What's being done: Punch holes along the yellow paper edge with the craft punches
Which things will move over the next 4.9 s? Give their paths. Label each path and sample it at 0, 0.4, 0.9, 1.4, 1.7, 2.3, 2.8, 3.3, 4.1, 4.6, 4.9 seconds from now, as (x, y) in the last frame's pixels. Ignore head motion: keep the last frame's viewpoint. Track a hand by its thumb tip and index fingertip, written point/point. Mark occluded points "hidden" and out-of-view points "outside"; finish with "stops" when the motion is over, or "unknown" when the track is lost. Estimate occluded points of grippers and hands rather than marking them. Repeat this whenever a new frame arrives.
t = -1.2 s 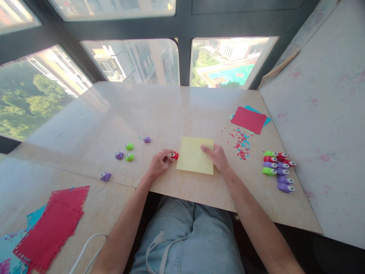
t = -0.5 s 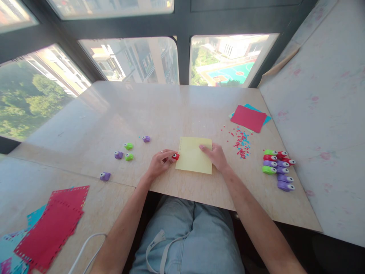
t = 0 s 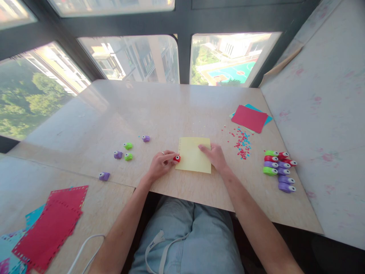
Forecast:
left hand: (175, 161)/(180, 156) (177, 161)/(178, 154) (177, 161)/(177, 156) (177, 161)/(178, 157) (178, 161)/(178, 156) (172, 155)/(171, 156) (175, 153)/(167, 164) (179, 155)/(172, 163) stops

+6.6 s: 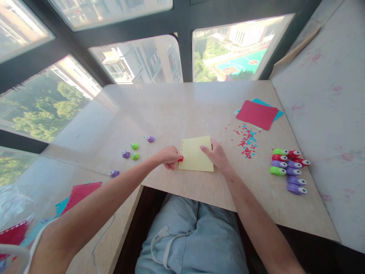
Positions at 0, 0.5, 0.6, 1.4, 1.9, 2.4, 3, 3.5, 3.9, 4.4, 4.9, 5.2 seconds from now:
red craft punch: (181, 159) (181, 159) (181, 159) (180, 159) (179, 165) (171, 163) (168, 161) (169, 164) stops
left hand: (184, 160)/(179, 163) (183, 161)/(179, 163) (184, 162)/(180, 163) (182, 158)/(177, 157) (179, 168)/(183, 159) (171, 166)/(174, 161) (170, 164)/(171, 161) (176, 166)/(178, 158) (179, 162)/(181, 156) (182, 161)/(181, 156) stops
right hand: (202, 146)/(202, 144) (202, 147)/(202, 144) (202, 147)/(202, 144) (203, 147)/(202, 144) (203, 147)/(203, 145) (203, 147)/(204, 145) (203, 147)/(205, 145) (207, 146)/(207, 143) (208, 145)/(209, 144) (207, 145)/(208, 144) stops

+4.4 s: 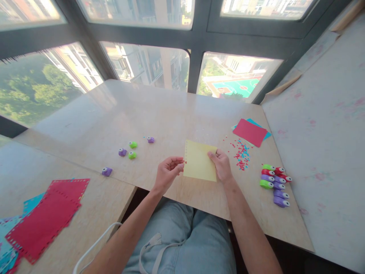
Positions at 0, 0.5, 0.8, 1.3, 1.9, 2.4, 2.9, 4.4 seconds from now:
yellow paper sheet: (200, 161) (200, 161) (200, 161) (200, 162) (201, 165) (201, 165) (200, 163) (190, 164)
left hand: (185, 164)/(183, 160) (184, 164)/(185, 163) (186, 163)/(186, 161) (190, 163)/(188, 161) (195, 167)/(193, 164) (191, 169)/(191, 165) (183, 165)/(180, 161) (234, 139)/(229, 139)
right hand: (208, 153)/(208, 152) (208, 153)/(207, 152) (207, 153)/(206, 152) (207, 154)/(204, 151) (204, 156)/(202, 153) (204, 156)/(202, 153) (206, 155)/(205, 153) (203, 154)/(206, 160)

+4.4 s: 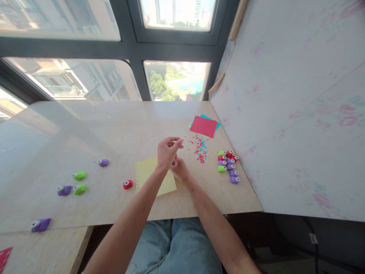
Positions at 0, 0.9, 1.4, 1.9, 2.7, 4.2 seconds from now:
yellow paper sheet: (152, 177) (157, 177) (157, 175) (155, 180) (158, 181) (158, 182)
red craft punch: (128, 184) (126, 186) (148, 181) (208, 184) (224, 179) (226, 179)
left hand: (182, 141)/(180, 141) (129, 188)/(130, 180) (153, 184)/(153, 174) (208, 185)/(210, 185) (227, 182)/(223, 179) (225, 180)/(225, 184)
right hand: (164, 161)/(168, 166) (165, 164)/(168, 167) (167, 164)/(171, 168) (166, 168)/(170, 174) (168, 166)/(171, 172) (168, 166)/(172, 172)

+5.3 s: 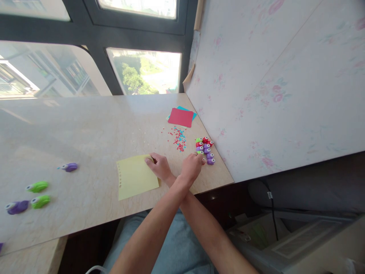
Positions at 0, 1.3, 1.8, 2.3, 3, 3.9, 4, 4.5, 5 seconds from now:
green craft punch: (40, 201) (40, 201) (40, 201) (43, 204) (67, 197) (112, 179) (113, 180) (114, 185) (115, 187)
left hand: (203, 161)/(202, 162) (161, 180)/(162, 183) (63, 205)/(59, 206) (48, 205)/(37, 201) (72, 197)/(66, 198) (110, 185)/(112, 177) (110, 185)/(113, 178) (113, 190)/(115, 182) (115, 192)/(116, 184)
right hand: (147, 159)/(152, 164) (146, 160)/(149, 165) (145, 162)/(150, 166) (145, 162)/(151, 165) (145, 163)/(151, 166) (143, 156)/(147, 157) stops

